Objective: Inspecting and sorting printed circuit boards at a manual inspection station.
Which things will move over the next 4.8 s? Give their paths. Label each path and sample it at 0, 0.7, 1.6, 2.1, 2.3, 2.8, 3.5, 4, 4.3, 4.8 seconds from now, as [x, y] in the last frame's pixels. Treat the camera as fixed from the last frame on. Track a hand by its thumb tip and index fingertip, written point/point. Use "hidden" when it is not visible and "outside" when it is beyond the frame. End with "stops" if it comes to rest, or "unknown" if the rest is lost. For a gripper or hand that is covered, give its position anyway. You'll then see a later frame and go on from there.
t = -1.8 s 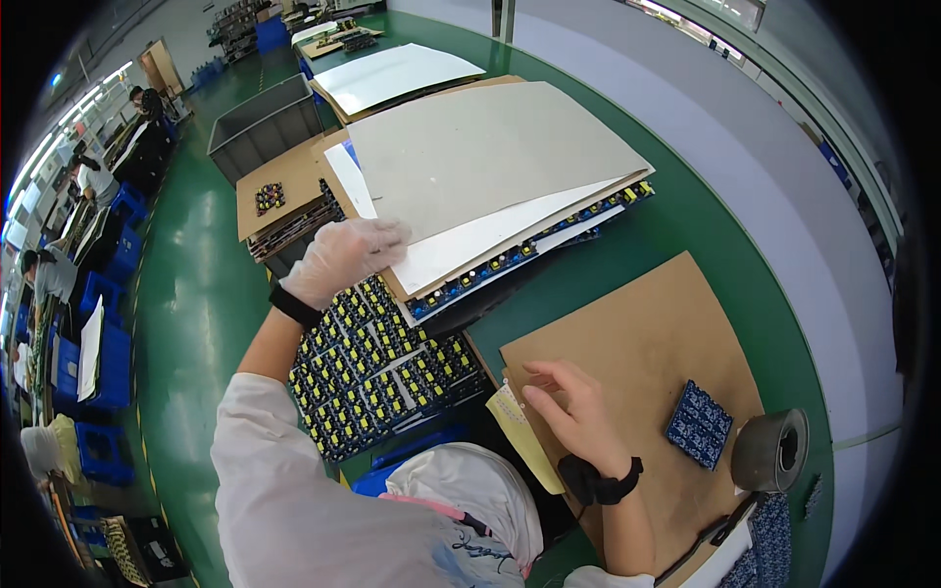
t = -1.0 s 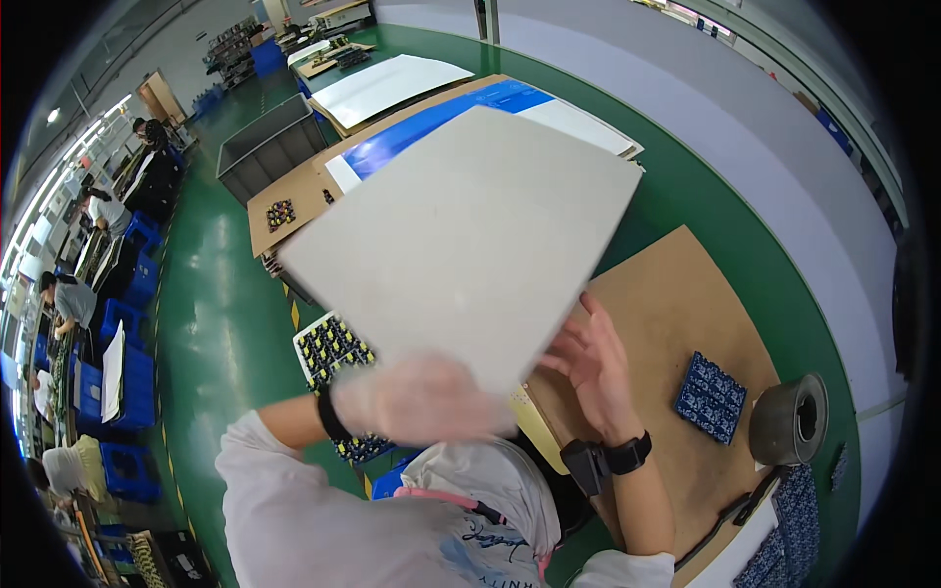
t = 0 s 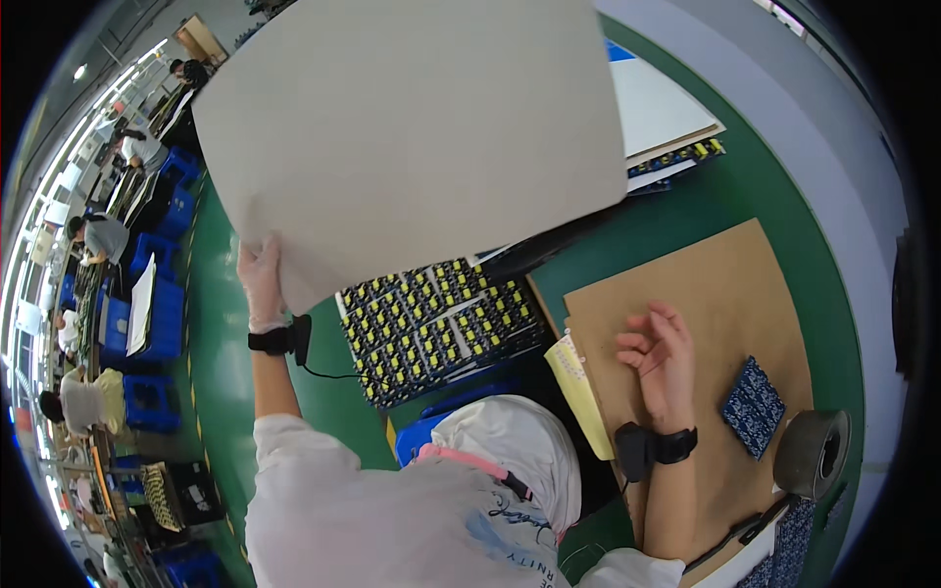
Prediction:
grey cardboard sheet: [412, 132] [369, 306] [426, 304] [424, 301] [435, 303] [432, 298] [433, 284] stops
left hand: [279, 243]/[270, 229] [325, 376]/[321, 372] [361, 354]/[358, 350] [358, 357]/[354, 352] [374, 356]/[364, 357] [454, 375]/[441, 343] [469, 385]/[481, 381] [774, 296]/[807, 331] [789, 324]/[809, 340] [777, 314]/[802, 340]
right hand: [657, 316]/[648, 304] [661, 318]/[655, 307] [660, 314]/[655, 304] [661, 315]/[656, 306] [669, 325]/[664, 313] [679, 325]/[675, 315] [667, 323]/[662, 310] [749, 408]/[750, 396] [734, 405]/[728, 402] [731, 408]/[722, 408]

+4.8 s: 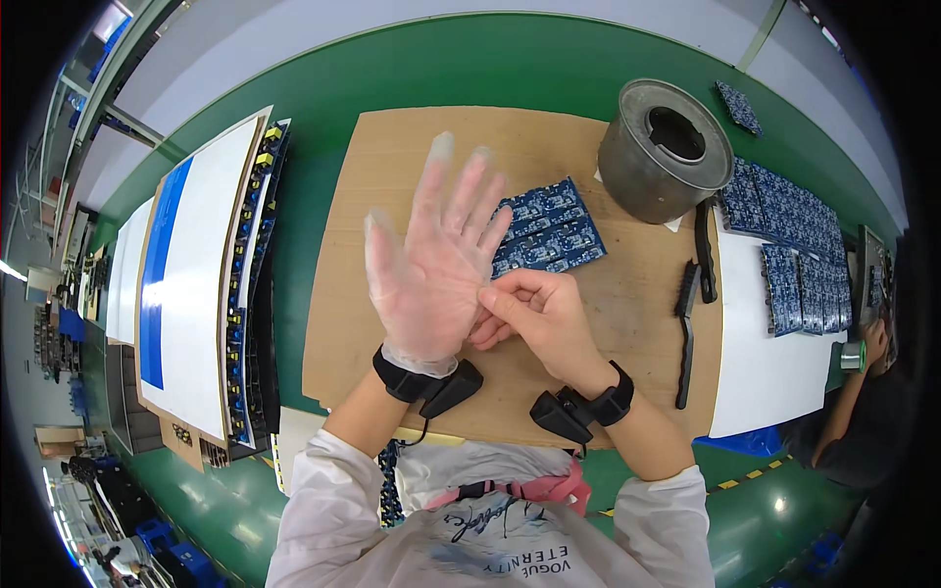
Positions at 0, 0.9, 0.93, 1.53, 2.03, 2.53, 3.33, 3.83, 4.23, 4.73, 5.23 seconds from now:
black cleaning brush: [687, 332] [687, 332] [687, 332] [687, 332] [692, 336] [726, 317] [765, 303] [774, 307] [584, 297] [709, 123] [720, 133]
blue circuit board panel: [547, 231] [547, 231] [547, 231] [535, 235] [543, 248] [512, 243] [517, 222] stops
blue circuit board panel: [782, 290] [782, 290] [782, 290] [782, 290] [782, 290] [782, 290] [767, 307] [761, 322] [542, 382] [502, 373] [522, 336]
left hand: [357, 218]/[452, 154] [334, 212]/[403, 145] [309, 205]/[373, 141] [443, 216]/[476, 207] [484, 251]/[494, 220] [451, 239]/[464, 207] [446, 231]/[483, 205] [535, 322]/[574, 315] [506, 343]/[552, 344] [458, 365]/[499, 352] [475, 344]/[511, 325]
right hand: [485, 295]/[480, 303] [498, 279]/[483, 293] [508, 273]/[487, 288] [650, 261]/[621, 261] [685, 375]/[699, 376] [726, 349]/[731, 357] [753, 337]/[778, 340] [747, 351]/[774, 358] [585, 369]/[614, 345] [740, 135]/[746, 129] [742, 136]/[744, 138]

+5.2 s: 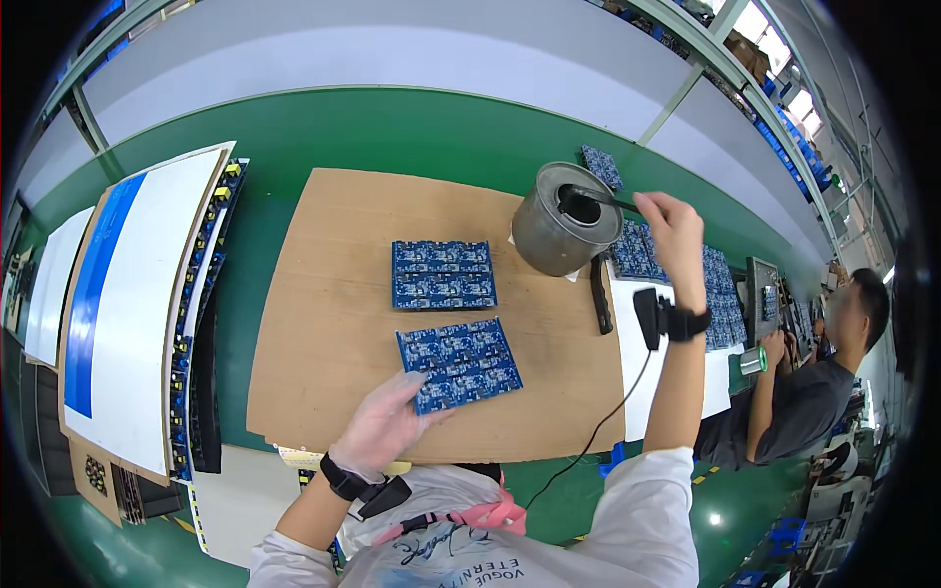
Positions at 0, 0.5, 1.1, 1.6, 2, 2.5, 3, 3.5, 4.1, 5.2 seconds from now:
black cleaning brush: [615, 203] [610, 231] [540, 337] [459, 390] [480, 389] [557, 361] [482, 432] [529, 401] [508, 400] [542, 370]
blue circuit board panel: [459, 365] [462, 353] [464, 356] [467, 358] [464, 356] [461, 352] [459, 347] [461, 345] hidden [455, 346]
left hand: [419, 373]/[446, 359] [422, 366]/[444, 346] [436, 383]/[444, 351] [438, 388]/[444, 355] [428, 379]/[442, 353] stops
right hand: [632, 203]/[634, 205] [628, 257]/[626, 243] [557, 379]/[536, 348] [528, 402]/[503, 380] [538, 407]/[511, 384] [572, 407]/[552, 385] [543, 442]/[513, 423] [567, 433]/[540, 403] [553, 425]/[529, 397] [567, 420]/[540, 390]

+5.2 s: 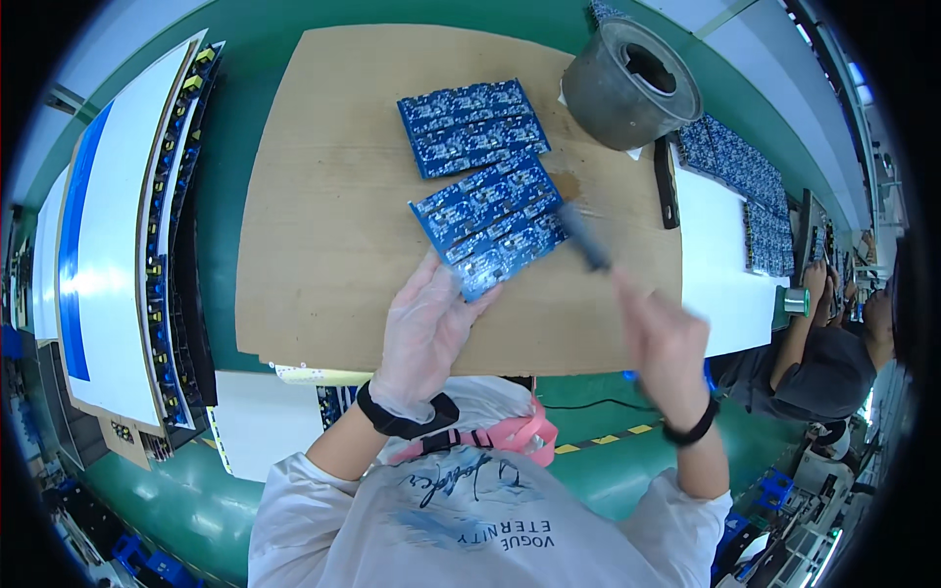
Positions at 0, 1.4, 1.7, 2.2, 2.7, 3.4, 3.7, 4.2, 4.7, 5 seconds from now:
black cleaning brush: [604, 265] [661, 214] [751, 231] [752, 240] [694, 280] [673, 108] [664, 82] [697, 111] [695, 99] [360, 244]
blue circuit board panel: [757, 238] [757, 238] [757, 238] [739, 250] [649, 258] [321, 287] [335, 281] [337, 258] [316, 239] [312, 245]
left hand: [448, 267]/[464, 231] [464, 271]/[485, 228] [414, 313]/[397, 245] [435, 313]/[442, 262] [508, 327]/[537, 307] [270, 311]/[303, 272] [280, 299]/[314, 262] [287, 300]/[316, 258] [283, 297]/[289, 249] [288, 303]/[294, 255]
right hand: [626, 332]/[601, 291] [672, 235]/[678, 213] [743, 252]/[749, 255] [741, 255]/[752, 272] [664, 319]/[690, 299] [706, 117]/[706, 115] [688, 79]/[699, 80] [720, 136]/[728, 123] [710, 132]/[709, 109] [432, 274]/[389, 243]

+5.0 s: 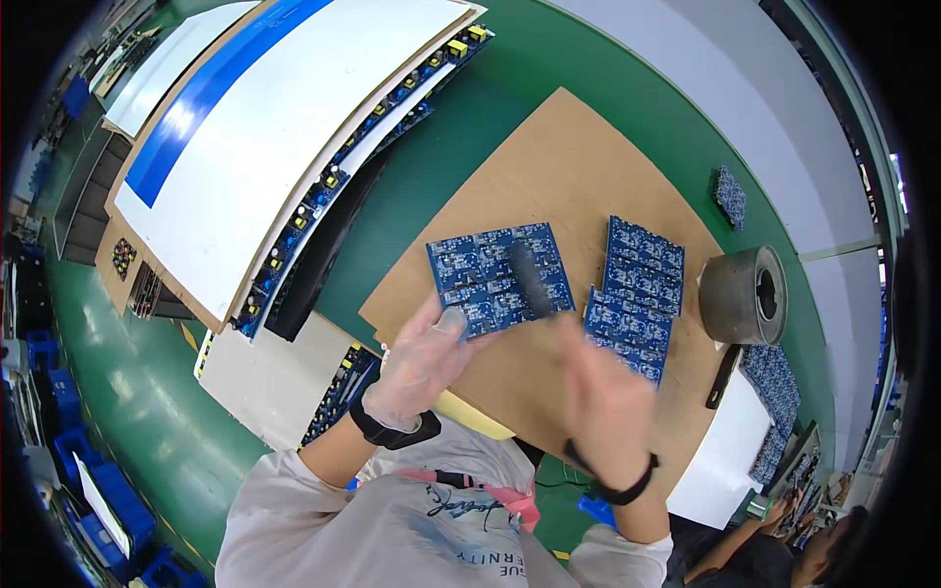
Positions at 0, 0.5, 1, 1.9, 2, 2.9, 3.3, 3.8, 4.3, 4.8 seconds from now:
black cleaning brush: [543, 309] [483, 312] [589, 264] [519, 362] [593, 315] [501, 294] [514, 276] [690, 287] [732, 308] [740, 312]
blue circuit board panel: [500, 279] [510, 277] [508, 278] [509, 273] [506, 273] [514, 269] [514, 265] [529, 272] stops
blue circuit board panel: [729, 196] [729, 196] [729, 196] [729, 196] [729, 196] [729, 196] [729, 196] [729, 196] [729, 196] [691, 155]
left hand: [460, 313]/[477, 275] [474, 319]/[488, 278] [469, 313]/[490, 272] [426, 283]/[483, 270] [419, 286]/[478, 273] [426, 287]/[487, 271] [454, 299]/[497, 279] [558, 347]/[541, 328] [687, 143]/[671, 156] [706, 175]/[686, 152]
right hand: [580, 364]/[570, 325] [532, 356]/[509, 326] [600, 307]/[587, 279] [558, 420]/[529, 389] [617, 366]/[609, 327] [540, 341]/[523, 305] [542, 308]/[537, 292] [697, 320]/[699, 301] [728, 339]/[730, 317] [736, 341]/[738, 319]

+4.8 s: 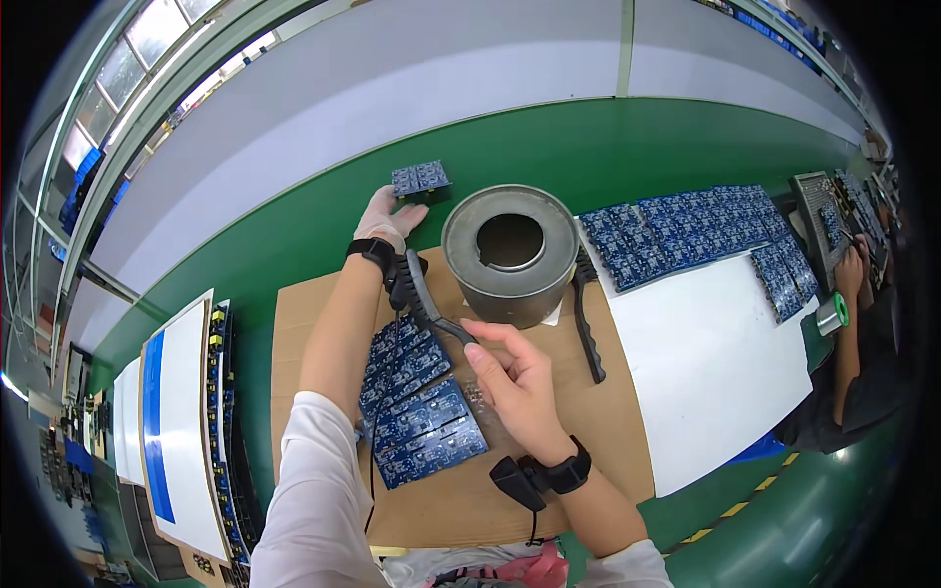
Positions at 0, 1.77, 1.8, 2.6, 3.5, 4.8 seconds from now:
black cleaning brush: [444, 323] [557, 228] [551, 229] [546, 209] [543, 242] [541, 240]
blue circuit board panel: [421, 179] [356, 526] [358, 525] stops
left hand: [419, 193]/[402, 192] [343, 529]/[346, 496] [342, 530]/[347, 498] [362, 525]/[330, 494] [284, 501]/[287, 506] [287, 500]/[298, 508]
right hand: [469, 349]/[463, 322] [593, 237]/[578, 211] [588, 233]/[569, 210] [553, 217]/[549, 201] [556, 256]/[556, 233] [558, 256]/[553, 229]

